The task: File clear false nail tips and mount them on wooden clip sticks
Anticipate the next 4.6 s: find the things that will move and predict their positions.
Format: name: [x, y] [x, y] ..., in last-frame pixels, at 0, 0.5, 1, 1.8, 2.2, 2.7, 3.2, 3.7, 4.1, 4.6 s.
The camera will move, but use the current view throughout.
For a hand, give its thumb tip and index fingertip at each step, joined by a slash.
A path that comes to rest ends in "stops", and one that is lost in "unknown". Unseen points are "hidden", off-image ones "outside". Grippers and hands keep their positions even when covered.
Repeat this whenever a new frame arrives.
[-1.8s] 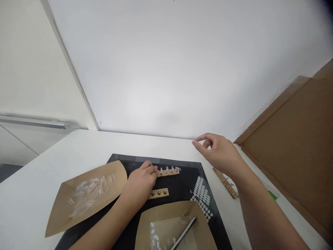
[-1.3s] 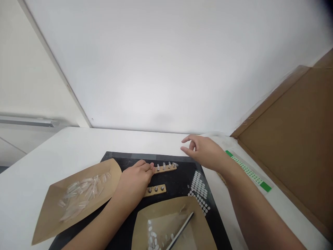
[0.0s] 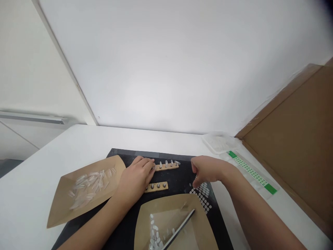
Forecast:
small adhesive dot: hidden hidden [191, 187] [186, 177] [174, 178] [172, 177] [171, 178] [168, 176] [171, 178] [171, 180]
left hand: [154, 167]/[154, 168] [154, 168]/[155, 169] [154, 167]/[155, 169] [164, 176]/[168, 172] [169, 183]/[177, 178] [170, 181]/[174, 178] [168, 178]/[170, 182] [166, 174]/[168, 176] [167, 177]/[169, 181] [164, 185]/[165, 188]
right hand: [196, 187]/[196, 175] [195, 186]/[195, 176] [195, 186]/[193, 184] [192, 180]/[192, 182] [180, 179]/[181, 181] [178, 176]/[180, 179] [176, 177]/[178, 182] [171, 181]/[173, 179] [177, 177]/[180, 181] [184, 182]/[188, 186]

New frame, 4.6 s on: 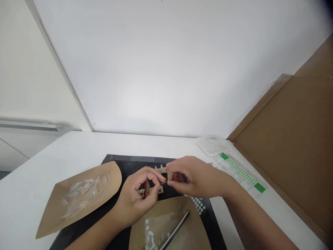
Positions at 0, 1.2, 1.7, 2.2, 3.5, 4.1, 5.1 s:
left hand: [158, 187]/[159, 190] [161, 183]/[161, 190] [160, 180]/[162, 184] [159, 178]/[162, 182] [157, 187]/[159, 194] [162, 188]/[165, 183] [167, 194]/[167, 191]
right hand: [176, 183]/[179, 186] [161, 196]/[169, 191] [164, 191]/[170, 190] [163, 184]/[170, 191] [176, 170]/[180, 174] [175, 173]/[170, 162] [174, 169]/[174, 167]

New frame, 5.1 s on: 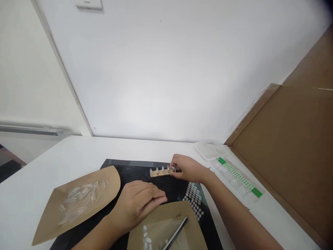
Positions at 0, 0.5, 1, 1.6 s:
wooden clip stick with clear nail tips: [163, 172] [167, 160] [174, 165] [177, 169]
left hand: [164, 198]/[165, 195] [162, 196]/[169, 197] [162, 197]/[166, 200] [171, 220]/[168, 213]
right hand: [172, 174]/[172, 171] [179, 163]/[179, 162] [192, 168]/[193, 165] [194, 169]/[197, 171]

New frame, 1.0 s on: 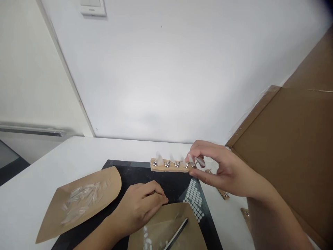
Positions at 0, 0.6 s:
left hand: [162, 198]/[166, 201] [171, 221]/[168, 214]

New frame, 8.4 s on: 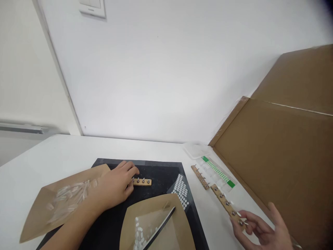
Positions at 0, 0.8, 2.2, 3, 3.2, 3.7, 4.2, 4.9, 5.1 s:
wooden clip stick with white nail tips: [228, 206] [167, 181] [166, 189] [167, 187] [167, 186] [167, 186] [166, 186] [168, 190] [169, 190]
metal peg with white nail tip: [217, 189] [157, 176] [157, 183] [155, 184] [155, 184] [155, 185] [156, 182] [159, 189] [159, 189]
left hand: [131, 182]/[138, 179] [153, 204]/[153, 214] [155, 188]/[160, 175] [156, 188]/[158, 182] [157, 189]/[158, 183] [157, 189]/[157, 183] [155, 185]/[159, 183] [157, 188]/[164, 187] [156, 188]/[163, 188]
right hand: [231, 213]/[267, 197] [174, 185]/[181, 157] [173, 196]/[172, 188] [176, 192]/[185, 182] [176, 192]/[183, 186] [176, 192]/[183, 183] [174, 192]/[177, 187] [172, 200]/[172, 187] [173, 201]/[173, 188]

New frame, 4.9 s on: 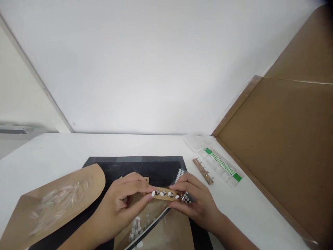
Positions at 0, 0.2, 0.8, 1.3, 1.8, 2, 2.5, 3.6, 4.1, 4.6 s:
wooden clip stick with white nail tips: [164, 194] [165, 194] [182, 159] [176, 169] [175, 171] stops
metal peg with white nail tip: [153, 193] [154, 193] [150, 187] [148, 184] [157, 196] [161, 196] [161, 201] [163, 211] [163, 208] [163, 200]
left hand: [150, 192]/[159, 191] [149, 192]/[158, 193] [145, 185]/[151, 183] [146, 184]/[152, 183] [154, 195]/[159, 196] [155, 199]/[161, 197] [156, 206]/[162, 202] [167, 221]/[162, 219] [165, 218]/[165, 216] [160, 208]/[166, 206]
right hand: [170, 203]/[170, 189] [171, 204]/[171, 190] [185, 167]/[187, 163] [179, 173]/[182, 172] [173, 195]/[174, 187] [166, 205]/[167, 203] [163, 203]/[162, 202] [164, 214]/[162, 208] [164, 209]/[164, 207] [163, 204]/[161, 198]

